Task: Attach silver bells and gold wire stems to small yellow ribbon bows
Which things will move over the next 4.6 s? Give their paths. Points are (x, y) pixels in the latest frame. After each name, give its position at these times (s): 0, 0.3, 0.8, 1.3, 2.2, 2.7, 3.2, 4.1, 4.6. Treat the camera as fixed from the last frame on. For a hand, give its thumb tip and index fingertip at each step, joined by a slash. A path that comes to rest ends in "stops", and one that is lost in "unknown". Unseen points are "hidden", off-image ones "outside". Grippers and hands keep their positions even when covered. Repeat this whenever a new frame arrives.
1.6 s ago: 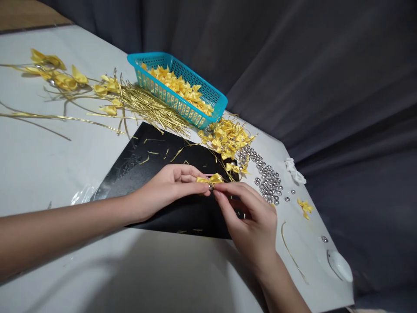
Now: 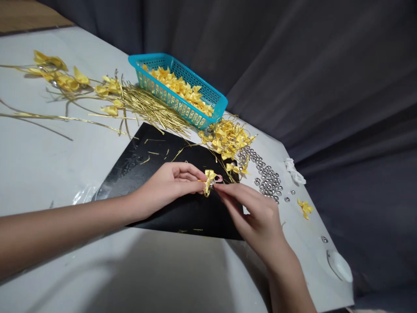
yellow ribbon bow with silver bell and gold wire: (209, 182) (208, 180) (214, 184) (215, 187) (213, 189) stops
left hand: (210, 186)/(207, 182) (210, 188)/(204, 182) (212, 191)/(203, 188) (210, 193)/(205, 188) (214, 198)/(211, 194) (211, 196)/(213, 194) (213, 195)/(214, 193) (214, 189)/(206, 194) (212, 188)/(208, 196)
right hand: (224, 196)/(212, 188) (223, 197)/(210, 192) (249, 196)/(242, 195) (236, 193)/(235, 190) (219, 194)/(214, 195) (222, 201)/(215, 200) (220, 200)/(214, 200) (217, 198)/(212, 196) (218, 198)/(213, 197)

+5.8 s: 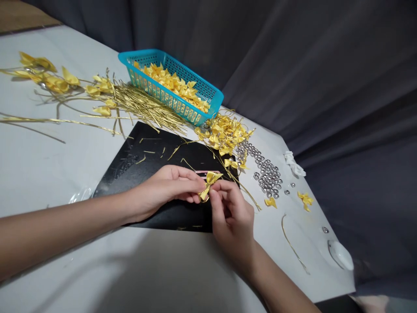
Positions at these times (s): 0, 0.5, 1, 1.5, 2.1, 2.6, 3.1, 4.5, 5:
yellow ribbon bow with silver bell and gold wire: (208, 184) (209, 184) (212, 187) (207, 185) (209, 183) (208, 182) (208, 183) (209, 197) (212, 206)
left hand: (208, 186)/(205, 192) (208, 188)/(205, 193) (212, 194)/(211, 198) (208, 189)/(205, 195) (208, 189)/(206, 196) (207, 187)/(206, 193) (209, 187)/(206, 192) (209, 201)/(205, 201) (208, 211)/(205, 209)
right hand: (212, 195)/(210, 193) (213, 195)/(209, 192) (212, 198)/(210, 195) (210, 195)/(209, 193) (212, 193)/(205, 192) (212, 193)/(209, 188) (214, 194)/(211, 190) (250, 195)/(245, 200) (235, 192)/(233, 197)

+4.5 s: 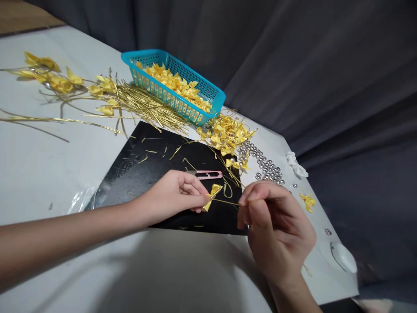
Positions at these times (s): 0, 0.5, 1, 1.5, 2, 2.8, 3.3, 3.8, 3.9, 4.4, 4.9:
yellow ribbon bow with silver bell and gold wire: (212, 197) (215, 206) (212, 213) (203, 216) (196, 192) (204, 197) (204, 205) (208, 210) (207, 218) (210, 197) (211, 182)
left hand: (211, 201)/(207, 201) (210, 211)/(207, 209) (204, 217)/(219, 211) (217, 196)/(214, 202) (210, 178)/(208, 184) (209, 187)/(204, 196) (201, 193)/(195, 193) (208, 200)/(210, 199) (208, 204)/(209, 206) (208, 199)/(211, 199) (210, 185)/(207, 191)
right hand: (253, 195)/(249, 200) (239, 192)/(236, 197) (234, 180)/(230, 184) (214, 182)/(215, 184) (201, 194)/(202, 194) (205, 184)/(206, 186) (217, 178)/(217, 178) (218, 183)/(217, 179) (218, 183)/(217, 180) (227, 182)/(224, 176) (212, 189)/(222, 191)

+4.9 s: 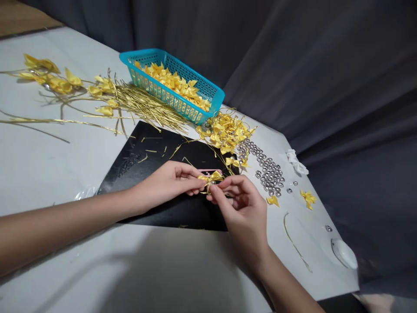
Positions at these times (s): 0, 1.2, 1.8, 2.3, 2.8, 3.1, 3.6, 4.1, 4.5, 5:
yellow ribbon bow with silver bell and gold wire: (210, 180) (205, 176) (204, 183) (204, 186) (203, 188) (206, 185) (208, 180) (207, 178) (203, 170) (204, 176)
left hand: (209, 183)/(207, 189) (207, 177)/(203, 182) (207, 187)/(204, 193) (211, 185)/(207, 191) (211, 188)/(205, 192) (208, 186)/(206, 192) (209, 181)/(206, 189) (208, 179)/(207, 187) (204, 169)/(203, 177) (205, 174)/(205, 182)
right hand: (211, 186)/(220, 188) (214, 186)/(213, 184) (215, 188)/(209, 188) (214, 187)/(210, 188) (210, 187)/(208, 186) (214, 184)/(211, 176) (208, 190)/(204, 189) (214, 190)/(207, 192) (223, 183)/(223, 189) (201, 188)/(207, 187)

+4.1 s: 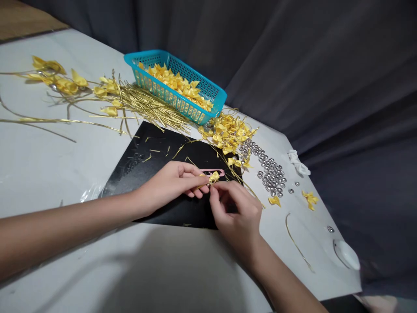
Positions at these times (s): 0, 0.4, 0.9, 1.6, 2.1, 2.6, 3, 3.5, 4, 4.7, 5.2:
yellow ribbon bow with silver bell and gold wire: (211, 178) (207, 170) (208, 176) (214, 174) (215, 173) (217, 174) (214, 175) (211, 171) (211, 171) (215, 173) (215, 175)
left hand: (212, 178)/(210, 186) (208, 169)/(207, 176) (209, 174)/(209, 182) (217, 174)/(212, 182) (219, 176)/(212, 179) (217, 176)/(211, 179) (214, 178)/(211, 180) (212, 174)/(208, 176) (215, 174)/(211, 176) (215, 176)/(210, 176) (215, 178)/(211, 179)
right hand: (217, 189)/(211, 191) (227, 183)/(227, 188) (205, 187)/(211, 187) (215, 180)/(216, 187) (222, 180)/(219, 188) (238, 209)/(231, 210) (218, 181)/(213, 183) (204, 196)/(205, 187) (197, 193)/(199, 194) (226, 197)/(217, 194) (227, 175)/(225, 173)

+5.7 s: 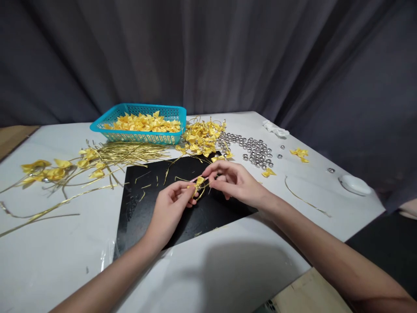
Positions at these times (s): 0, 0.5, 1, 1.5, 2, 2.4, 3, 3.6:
yellow ribbon bow with silver bell and gold wire: (199, 183) (198, 186) (199, 186) (200, 191) (199, 194) (197, 194) (199, 195) (198, 197)
left hand: (201, 185)/(198, 188) (204, 187)/(201, 187) (200, 185)/(200, 189) (202, 194)/(203, 187) (199, 186)/(199, 190) (196, 184)/(197, 187) (200, 187)/(199, 189) (200, 186)/(199, 190)
right hand: (206, 183)/(204, 178) (202, 182)/(202, 181) (203, 185)/(203, 186) (202, 182)/(203, 185) (200, 184)/(203, 187) (202, 185)/(205, 189) (200, 189)/(203, 193) (203, 183)/(205, 187)

